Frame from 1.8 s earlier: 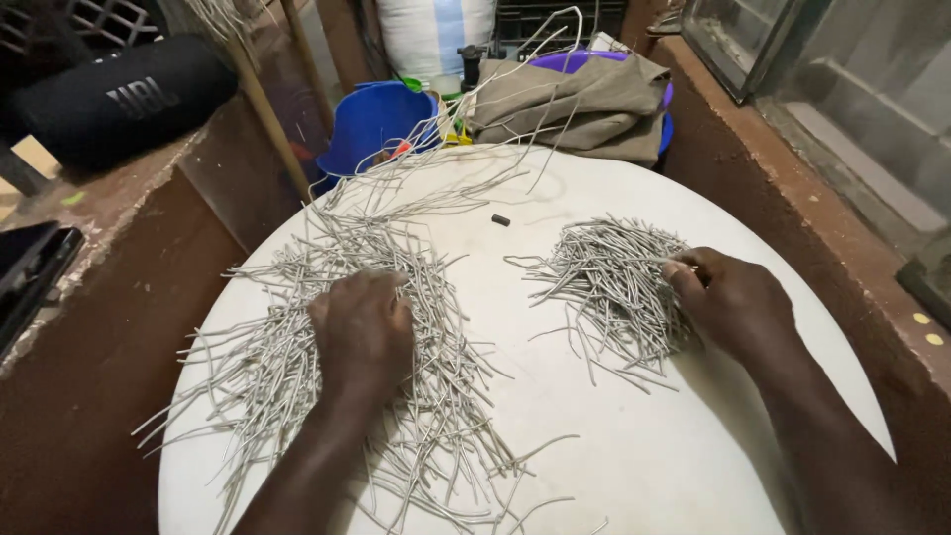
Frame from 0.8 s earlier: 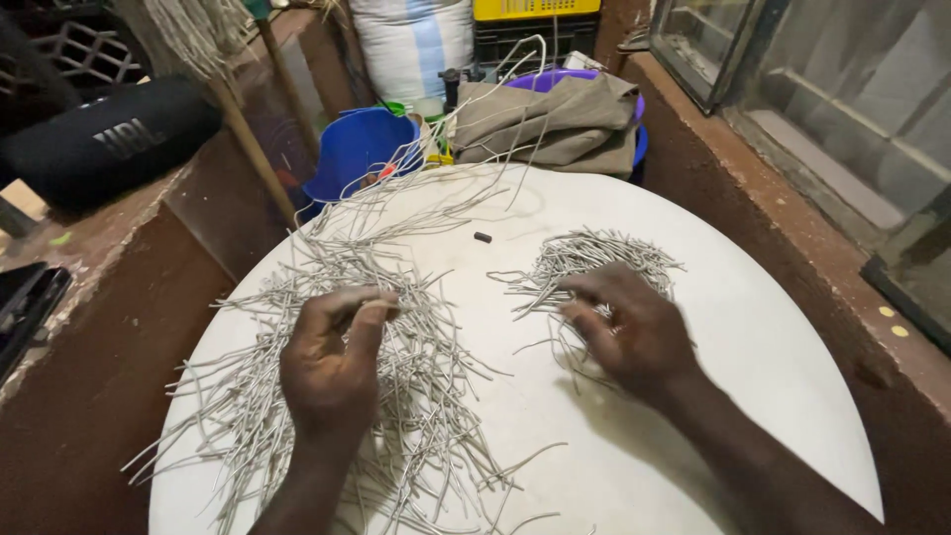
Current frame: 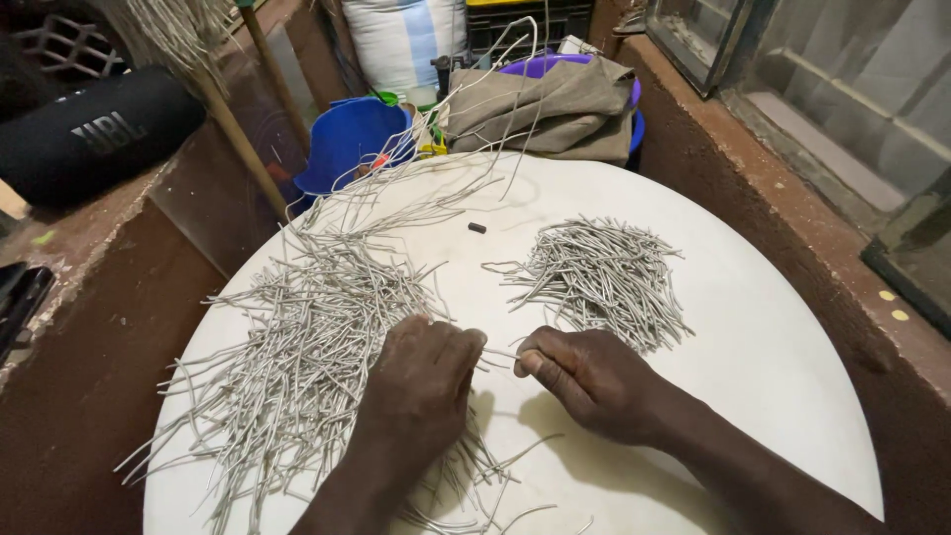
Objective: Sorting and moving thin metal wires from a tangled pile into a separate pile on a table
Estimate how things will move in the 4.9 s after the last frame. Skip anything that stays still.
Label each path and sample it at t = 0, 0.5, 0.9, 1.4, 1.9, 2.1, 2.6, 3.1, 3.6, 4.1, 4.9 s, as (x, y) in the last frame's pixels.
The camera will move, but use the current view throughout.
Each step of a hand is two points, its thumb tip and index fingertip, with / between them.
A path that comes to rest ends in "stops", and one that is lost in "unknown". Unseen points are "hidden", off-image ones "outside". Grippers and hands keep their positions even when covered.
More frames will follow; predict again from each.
thin gray metal wire: (499, 354) (485, 342) (502, 381) (505, 387) (500, 367) (499, 350) hidden hidden hidden hidden hidden
thin gray metal wire: hidden hidden hidden hidden hidden hidden hidden hidden hidden (460, 343) (486, 339)
left hand: (463, 355)/(480, 346) (468, 346)/(475, 349) (471, 400)/(464, 407) (474, 417)/(471, 402) (460, 401)/(475, 389) (476, 358)/(492, 352) (410, 318)/(416, 283) (414, 331)/(432, 312) (415, 323)/(422, 316) (402, 386)/(444, 341) (454, 362)/(461, 327)
right hand: (527, 360)/(525, 376) (510, 356)/(497, 379) (531, 392)/(526, 399) (532, 405)/(537, 408) (543, 379)/(529, 372) (510, 369)/(486, 351) (622, 278)/(610, 276) (638, 279)/(637, 270) (595, 281)/(600, 273) (494, 374)/(483, 337) (515, 351)/(541, 372)

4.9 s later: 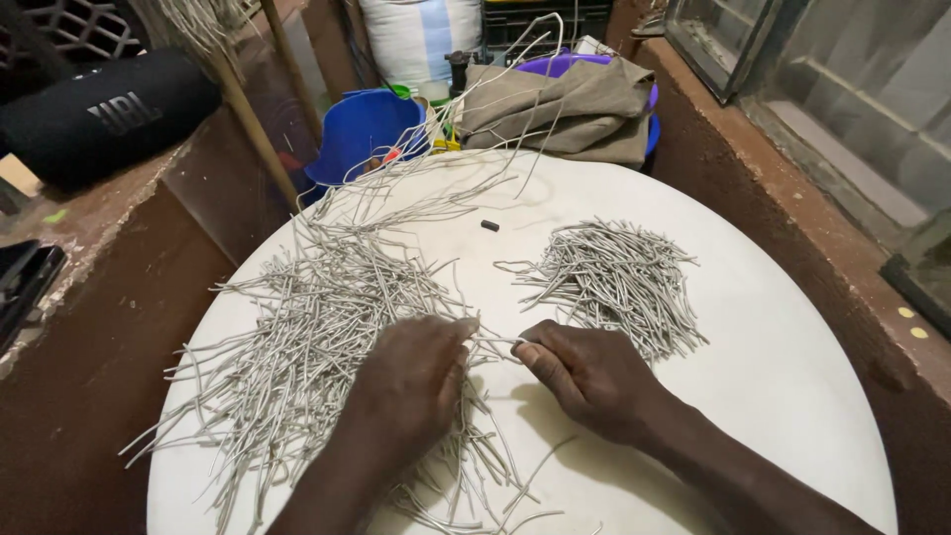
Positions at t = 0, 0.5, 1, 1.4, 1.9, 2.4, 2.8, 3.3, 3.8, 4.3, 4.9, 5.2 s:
thin gray metal wire: (496, 339) (509, 349) (514, 392) (491, 360) (523, 380) (518, 410) (499, 375) (512, 372) (515, 373) (481, 402) (511, 359) (557, 328)
left hand: (463, 361)/(472, 326) (490, 359)/(486, 361) (498, 396)/(484, 398) (479, 353)/(477, 354) (503, 390)/(500, 391) (489, 426)/(484, 410) (492, 370)/(488, 366) (494, 386)/(490, 377) (459, 344)/(458, 358) (453, 335)/(469, 337) (494, 368)/(481, 355) (469, 353)/(473, 334)
right hand: (526, 352)/(551, 374) (538, 344)/(531, 373) (535, 402)/(578, 425) (500, 376)/(510, 416) (537, 389)/(568, 423) (533, 427)/(564, 440) (499, 395)/(495, 438) (525, 386)/(538, 402) (529, 395)/(507, 379) (495, 422)/(524, 457) (534, 370)/(529, 369) (568, 328)/(554, 328)

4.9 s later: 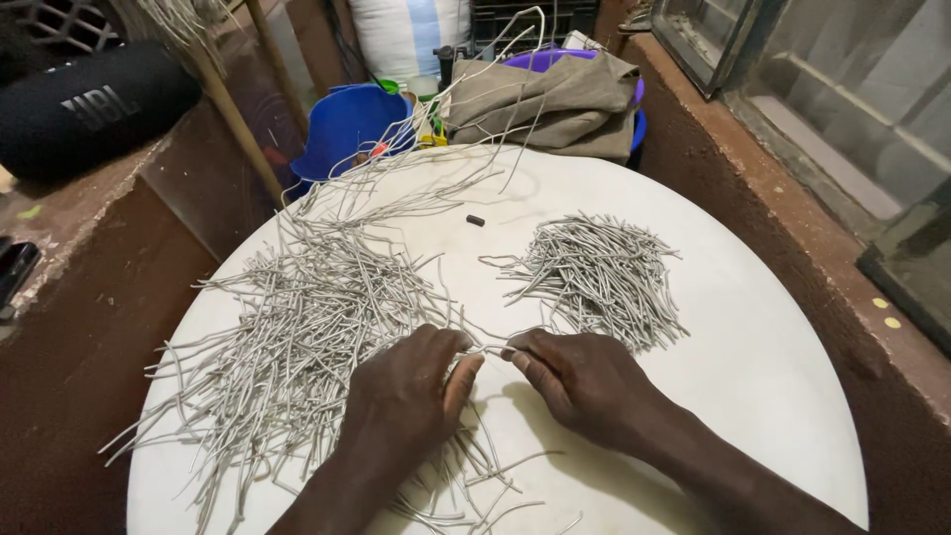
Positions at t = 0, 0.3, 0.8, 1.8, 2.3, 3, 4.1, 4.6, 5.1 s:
thin gray metal wire: (493, 349) (540, 318) hidden hidden hidden hidden hidden hidden hidden
thin gray metal wire: hidden hidden hidden hidden (433, 339) (500, 339) (476, 348) stops
left hand: (476, 359)/(463, 346) (452, 344)/(456, 325) (469, 351)/(488, 350) (381, 341)/(387, 355) (423, 340)/(435, 347) (457, 358)/(472, 378) (463, 347)/(465, 351) (458, 335)/(466, 343) (463, 344)/(461, 348)
right hand: (516, 360)/(512, 359) (549, 318)/(537, 319) (640, 238)/(629, 232) (622, 248)/(632, 227) (535, 319)/(527, 299) (546, 320)/(544, 311) (484, 375)/(479, 369) (482, 359)/(467, 363) (494, 357)/(481, 367)

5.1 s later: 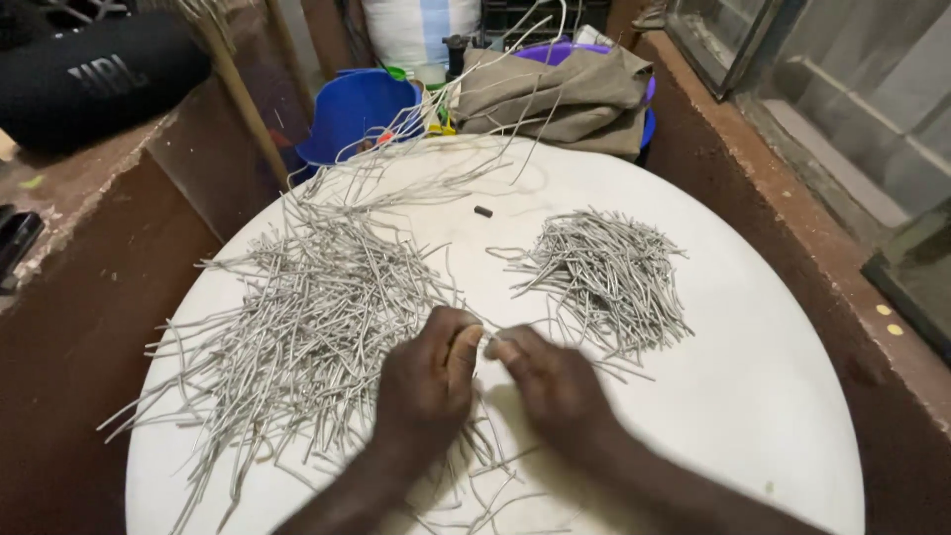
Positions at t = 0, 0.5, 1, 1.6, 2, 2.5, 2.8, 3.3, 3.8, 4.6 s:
thin gray metal wire: (487, 334) (504, 371) (516, 392) (518, 392) (492, 340) (520, 333) hidden hidden hidden hidden
left hand: (475, 333)/(472, 338) (488, 380)/(480, 383) (495, 407)/(492, 396) (492, 416)/(491, 405) (477, 334)/(482, 339) (495, 384)/(512, 320) (500, 383)/(502, 298) (460, 327)/(440, 330) (467, 330)/(455, 349) (484, 327)/(489, 320)
right hand: (505, 347)/(490, 357) (530, 389)/(513, 378) (547, 405)/(526, 406) (536, 410)/(559, 420) (496, 358)/(497, 383) (530, 363)/(514, 346) (546, 353)/(543, 366) (621, 256)/(633, 247) (563, 287)/(562, 275) (526, 321)/(528, 311)

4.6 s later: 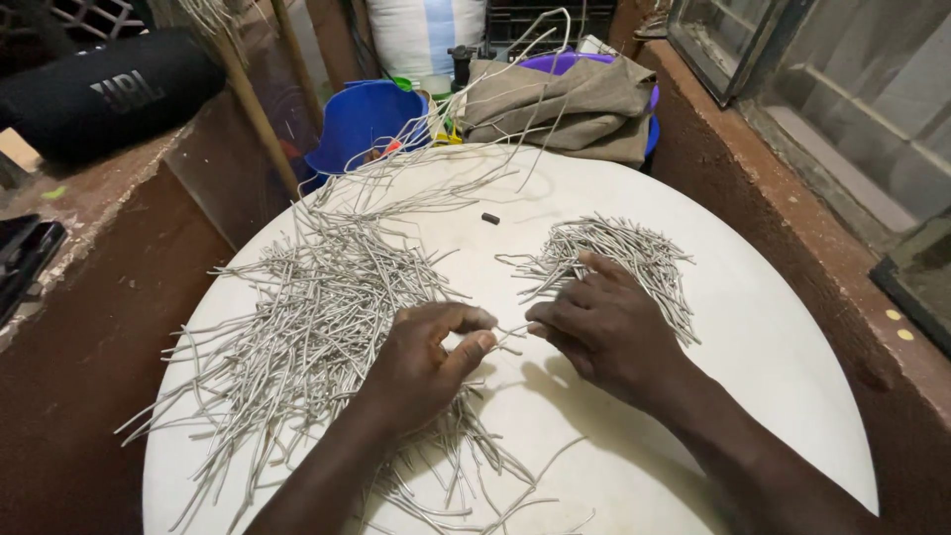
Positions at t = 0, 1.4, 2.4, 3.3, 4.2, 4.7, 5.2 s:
thin gray metal wire: (510, 333) (525, 329) (503, 330) (483, 332) (524, 387) (509, 352) (503, 337)
left hand: (489, 335)/(494, 328) (506, 343)/(501, 354) (479, 334)/(481, 340) (466, 333)/(473, 338) (489, 426)/(492, 413) (483, 352)/(481, 368) (479, 343)/(483, 350)
right hand: (531, 328)/(533, 318) (560, 337)/(547, 326) (535, 349)/(524, 343) (500, 366)/(493, 355) (564, 391)/(556, 399) (537, 357)/(529, 353) (539, 360)/(524, 348)

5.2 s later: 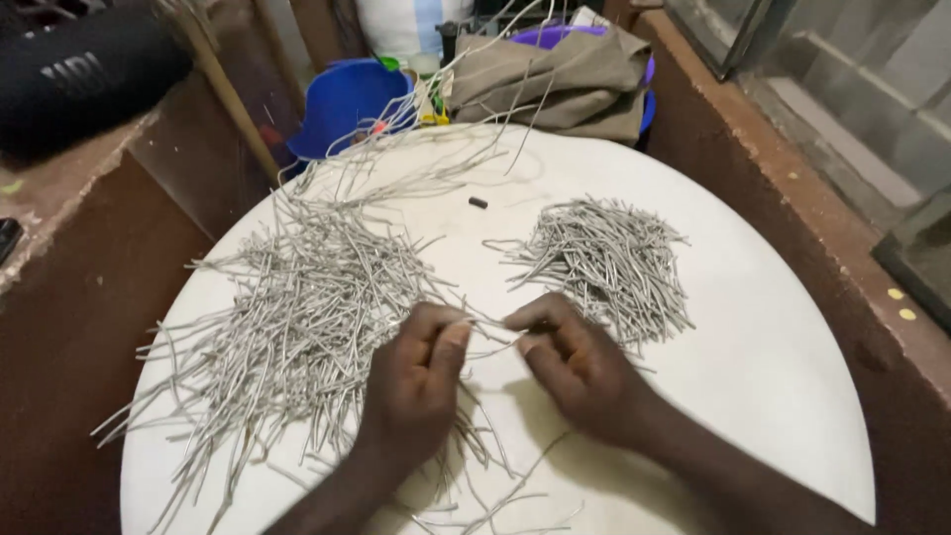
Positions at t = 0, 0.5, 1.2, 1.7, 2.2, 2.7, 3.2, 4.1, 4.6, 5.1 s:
thin gray metal wire: (487, 322) (489, 319) (512, 345) (500, 330) (508, 386) (488, 334) (489, 332) (483, 333) (489, 332) (503, 439)
left hand: (461, 329)/(467, 337) (438, 323)/(452, 340) (497, 365)/(495, 361) (484, 336)/(497, 357) (472, 420)/(473, 401) (477, 350)/(485, 338) (478, 340)/(481, 351) (471, 342)/(479, 340) (474, 336)/(479, 346) (474, 453)/(484, 450)
right hand: (524, 345)/(509, 333) (530, 330)/(531, 348) (528, 359)/(540, 376) (517, 341)/(510, 364) (520, 404)/(544, 415) (496, 358)/(493, 359) (499, 348)/(496, 370) (487, 352)/(479, 362) (498, 350)/(493, 355) (518, 456)/(523, 461)

